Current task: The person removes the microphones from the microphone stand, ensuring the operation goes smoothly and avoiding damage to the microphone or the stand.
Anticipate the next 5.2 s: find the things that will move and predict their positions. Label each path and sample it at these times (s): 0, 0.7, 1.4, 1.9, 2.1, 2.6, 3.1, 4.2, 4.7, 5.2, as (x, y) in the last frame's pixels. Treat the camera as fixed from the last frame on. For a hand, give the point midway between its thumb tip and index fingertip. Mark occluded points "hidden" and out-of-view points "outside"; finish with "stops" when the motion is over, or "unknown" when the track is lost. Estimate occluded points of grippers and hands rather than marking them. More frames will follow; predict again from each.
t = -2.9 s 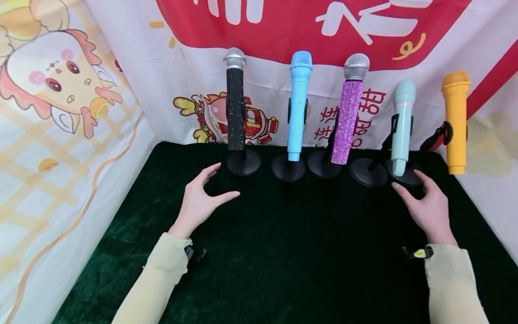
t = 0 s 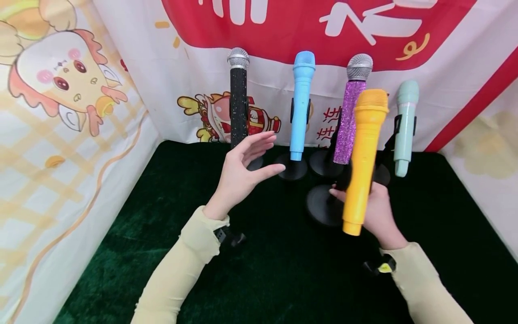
yellow microphone: (363, 162) (296, 159) (285, 163) (286, 163) (286, 163) (287, 162) (288, 159) (287, 147) stops
black microphone stand: (338, 191) (283, 193) (276, 194) stops
left hand: (272, 148) (286, 141) (281, 145) (282, 146) (283, 147) (283, 146) (285, 142) (283, 135) (283, 143) (284, 143)
right hand: (334, 190) (282, 185) (278, 187) (280, 180) stops

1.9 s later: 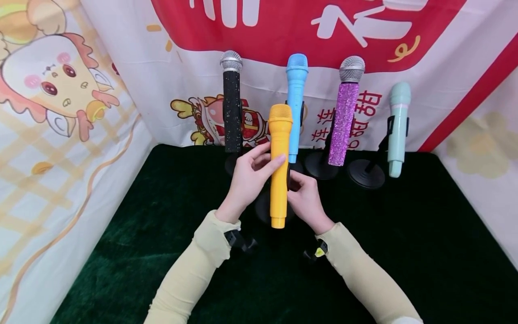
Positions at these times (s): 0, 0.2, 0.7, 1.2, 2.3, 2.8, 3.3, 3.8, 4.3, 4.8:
yellow microphone: (279, 166) (279, 166) (280, 165) (281, 162) (280, 150) (280, 150) (281, 150) (281, 149) (280, 146) (281, 142)
left hand: (276, 149) (277, 149) (277, 148) (279, 145) (277, 137) (277, 145) (278, 146) (277, 143) (276, 138) (277, 133)

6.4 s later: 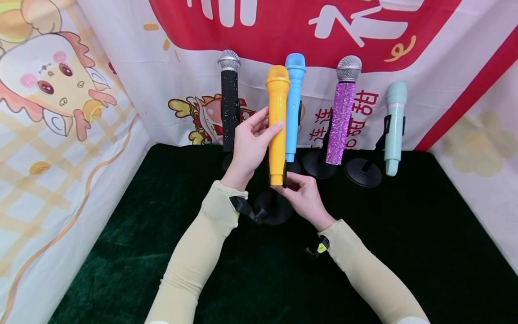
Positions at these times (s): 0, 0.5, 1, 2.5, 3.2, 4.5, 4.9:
yellow microphone: (278, 125) (278, 126) (278, 126) (263, 94) (242, 96) (203, 139) (203, 159)
left hand: (274, 114) (275, 117) (275, 128) (261, 102) (240, 104) (202, 150) (201, 164)

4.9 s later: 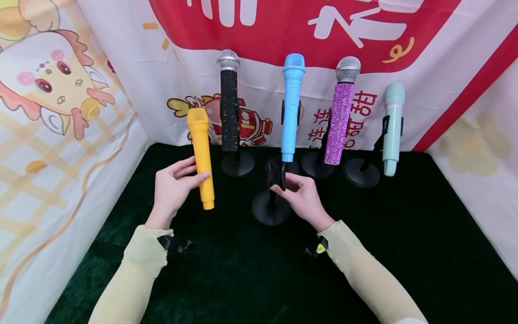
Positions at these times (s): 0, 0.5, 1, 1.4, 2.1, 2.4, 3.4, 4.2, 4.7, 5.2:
yellow microphone: (202, 158) (207, 188) (208, 196) stops
black microphone stand: (273, 192) (273, 191) (273, 191) (274, 192) (274, 192) (275, 191) (328, 191) (395, 196) (419, 179) (427, 159)
left hand: (200, 163) (202, 189) (204, 196) (204, 198) (202, 194) (201, 186) (240, 184) (268, 190) (276, 191) (277, 191)
right hand: (269, 183) (268, 182) (269, 182) (269, 182) (268, 182) (270, 182) (323, 179) (395, 181) (422, 163) (423, 146)

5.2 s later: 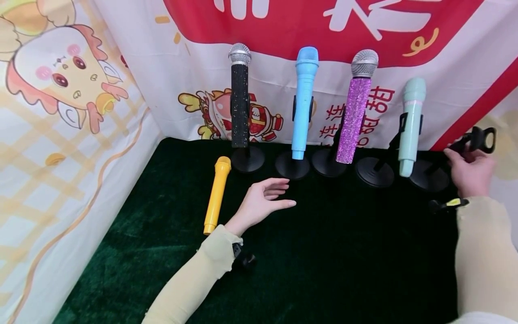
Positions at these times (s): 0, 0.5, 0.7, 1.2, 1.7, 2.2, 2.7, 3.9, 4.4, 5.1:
mint green microphone: (410, 126) (410, 126) (410, 126) (410, 126) (411, 126) (413, 127) (416, 136) (373, 160) (335, 168) (298, 175)
black microphone stand: (387, 157) (387, 157) (387, 157) (387, 157) (388, 158) (389, 158) (388, 163) (350, 185) (320, 193) (287, 197)
left hand: (286, 189) (288, 190) (288, 191) (288, 190) (288, 191) (288, 190) (287, 189) (284, 183) (282, 178) (276, 166)
right hand: (444, 146) (440, 154) (437, 160) (401, 157) (384, 152) (384, 152) (386, 161) (350, 178) (318, 186) (291, 191)

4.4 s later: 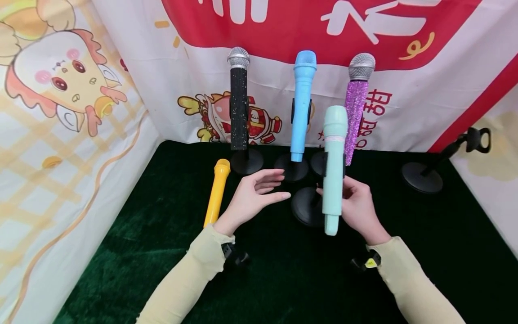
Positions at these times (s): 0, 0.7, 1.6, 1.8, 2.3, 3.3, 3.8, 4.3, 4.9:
mint green microphone: (333, 170) (296, 177) (283, 171) (283, 171) (283, 172) (282, 171) (282, 169) (282, 162) (281, 150)
black microphone stand: (319, 194) (286, 199) (275, 198) stops
left hand: (281, 180) (275, 168) (271, 155) (273, 150) (278, 147) (279, 146) (279, 143) (278, 136) (277, 123)
right hand: (317, 188) (290, 193) (279, 187) (278, 184) stops

